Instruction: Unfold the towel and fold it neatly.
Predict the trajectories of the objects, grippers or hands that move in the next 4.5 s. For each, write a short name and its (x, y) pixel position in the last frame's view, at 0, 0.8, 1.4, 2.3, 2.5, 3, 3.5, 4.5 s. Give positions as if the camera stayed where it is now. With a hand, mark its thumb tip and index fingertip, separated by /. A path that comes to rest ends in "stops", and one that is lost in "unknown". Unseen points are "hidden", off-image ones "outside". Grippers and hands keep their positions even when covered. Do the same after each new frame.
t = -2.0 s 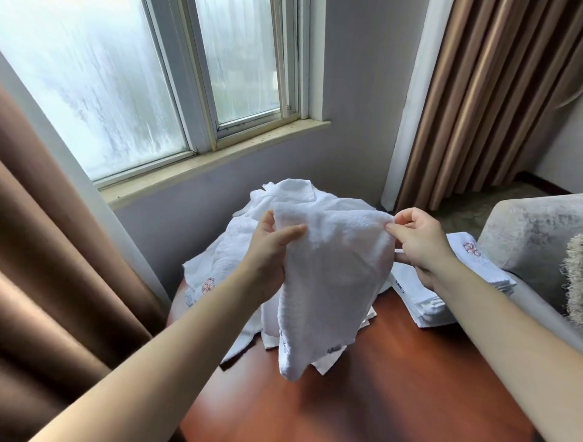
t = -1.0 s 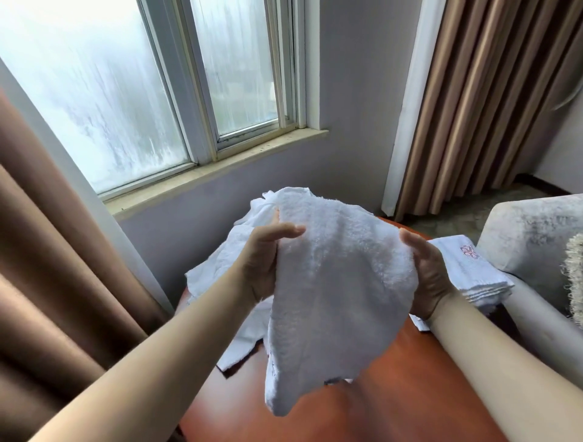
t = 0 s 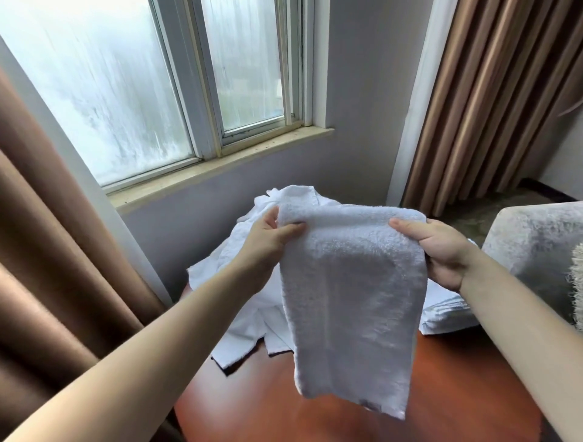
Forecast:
white terry towel with small dark label: (353, 301) (344, 277) (336, 257) (337, 272) (331, 277) (339, 300) (368, 387) (359, 287)
left hand: (305, 226)/(305, 214) (305, 214)/(306, 204) (289, 208)/(274, 184) (280, 221)/(266, 182) (279, 225)/(273, 210) (294, 247)/(277, 236) (315, 287)/(315, 271) (324, 255)/(305, 251)
right hand: (386, 223)/(373, 227) (379, 205)/(377, 208) (379, 186)/(372, 185) (386, 212)/(385, 179) (386, 221)/(381, 202) (400, 227)/(398, 218) (406, 286)/(387, 285) (418, 237)/(429, 231)

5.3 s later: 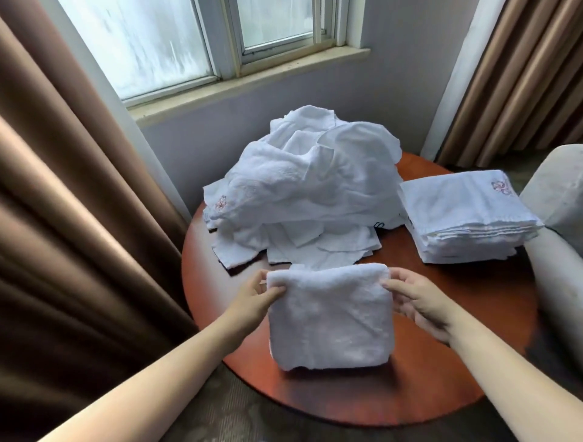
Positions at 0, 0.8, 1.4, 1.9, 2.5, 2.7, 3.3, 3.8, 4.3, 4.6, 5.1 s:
white terry towel with small dark label: (331, 316) (337, 309) (335, 304) (337, 305) (337, 303) (335, 300) (343, 300) (348, 307) (371, 333) (375, 336) (374, 329)
left hand: (288, 289)/(284, 283) (305, 311)/(296, 299) (304, 304)/(293, 299) (296, 334)/(302, 312) (320, 333)/(307, 320) (311, 282)/(294, 265) (337, 305)/(317, 303) (326, 299)/(307, 287) (335, 299)/(320, 312) (342, 300)/(328, 285) (353, 305)/(337, 306)
right hand: (373, 288)/(371, 280) (371, 290)/(366, 287) (366, 285)/(367, 285) (379, 336)/(366, 308) (372, 307)/(380, 305) (373, 303)/(379, 278) (353, 289)/(362, 278) (369, 308)/(382, 296) (377, 305)/(418, 288) (400, 315)/(437, 307) (390, 296)/(404, 306)

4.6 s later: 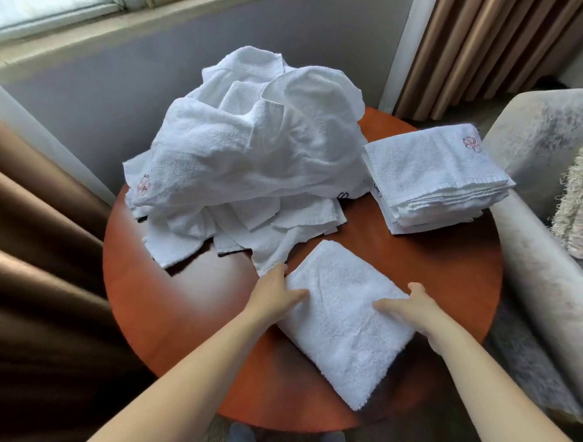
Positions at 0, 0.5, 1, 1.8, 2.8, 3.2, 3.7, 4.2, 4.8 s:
white terry towel with small dark label: (344, 319) (345, 312) (357, 309) (437, 284) (462, 269) (457, 246) stops
thin white towel with red emblem: (317, 117) (317, 117) (317, 117) (317, 117) (317, 117) (317, 117) (317, 117) (295, 125) (308, 140)
left hand: (306, 291)/(290, 273) (319, 297)/(301, 296) (323, 292)/(326, 291) (419, 266)/(391, 271) (419, 253)/(385, 231) (305, 189)/(282, 172) (230, 167)/(225, 145) (208, 122)/(221, 145) (248, 199)/(241, 189)
right hand: (372, 301)/(408, 283) (361, 283)/(374, 286) (379, 287)/(380, 278) (462, 248)/(459, 249) (435, 268)/(428, 261) (339, 196)/(332, 190) (264, 133)/(278, 129) (238, 162)/(235, 157) (250, 155)/(286, 172)

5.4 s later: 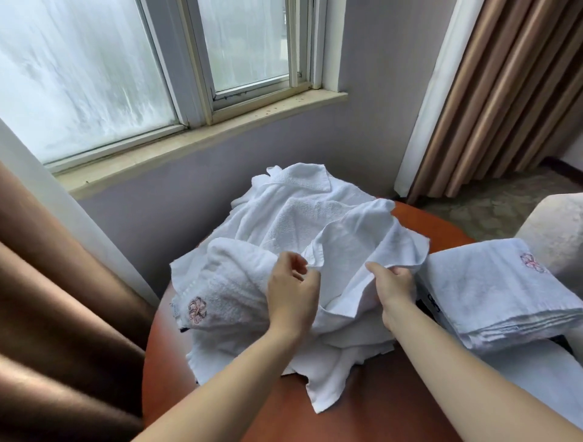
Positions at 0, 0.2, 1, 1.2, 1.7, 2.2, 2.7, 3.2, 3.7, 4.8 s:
thin white towel with red emblem: (364, 260) (367, 260) (385, 286) (378, 298) (383, 299) (375, 310) (387, 289) (370, 319) (365, 332) (358, 311)
left hand: (309, 272)/(306, 268) (332, 247)/(315, 226) (383, 261)/(392, 258) (390, 291)/(399, 283) (398, 291)/(384, 281) (367, 256)/(387, 249) (349, 239)/(358, 242) (377, 233)/(409, 236) (387, 225)/(413, 271) (348, 250)/(354, 233)
right hand: (368, 263)/(378, 270) (385, 254)/(397, 264) (419, 255)/(400, 251) (393, 261)/(381, 255) (385, 269)/(396, 259) (378, 270)/(381, 262) (476, 248)/(459, 253) (387, 248)/(387, 215) (377, 259)/(362, 227) (440, 216)/(432, 225)

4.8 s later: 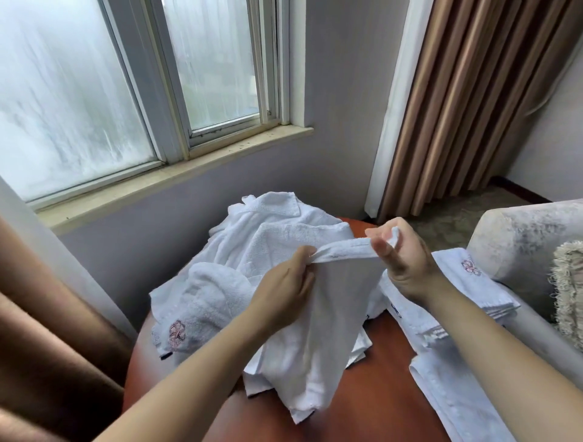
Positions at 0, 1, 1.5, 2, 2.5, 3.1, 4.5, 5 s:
thin white towel with red emblem: (323, 319) (348, 292) (373, 293) (379, 301) (346, 302) (330, 313) (334, 324) (302, 348)
left hand: (309, 265)/(314, 251) (287, 282)/(281, 281) (366, 292)/(353, 275) (347, 304)/(340, 304) (306, 290)/(300, 288) (313, 279)/(312, 275) (302, 291)/(286, 293) (302, 295)/(294, 291)
right hand: (368, 232)/(373, 240) (438, 216)/(449, 227) (373, 221)/(381, 227) (382, 215)/(397, 221) (417, 232)/(393, 224) (323, 289)/(348, 279) (367, 294)/(358, 231) (322, 274)/(350, 269)

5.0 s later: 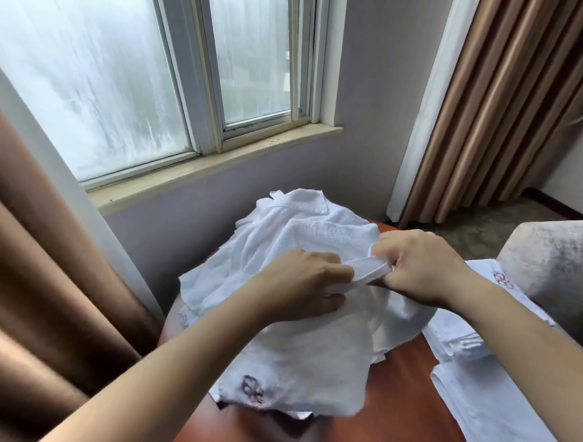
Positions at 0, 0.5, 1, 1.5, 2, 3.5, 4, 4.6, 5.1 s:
thin white towel with red emblem: (337, 342) (361, 299) (364, 301) (368, 311) (368, 350) (352, 331) (354, 328) (360, 351) (381, 378)
left hand: (339, 291)/(331, 285) (306, 297)/(291, 295) (283, 283)/(281, 286) (296, 264)/(276, 280) (352, 277)/(368, 282) (340, 246)/(358, 253) (328, 246)/(333, 255) (255, 248)/(257, 259) (301, 271)/(292, 286)
right hand: (359, 272)/(387, 270) (424, 245)/(443, 258) (450, 260)/(470, 272) (441, 276)/(455, 286) (347, 316)/(349, 271) (346, 250)/(354, 248) (352, 242)/(352, 246) (457, 273)/(453, 265) (411, 303)/(427, 291)

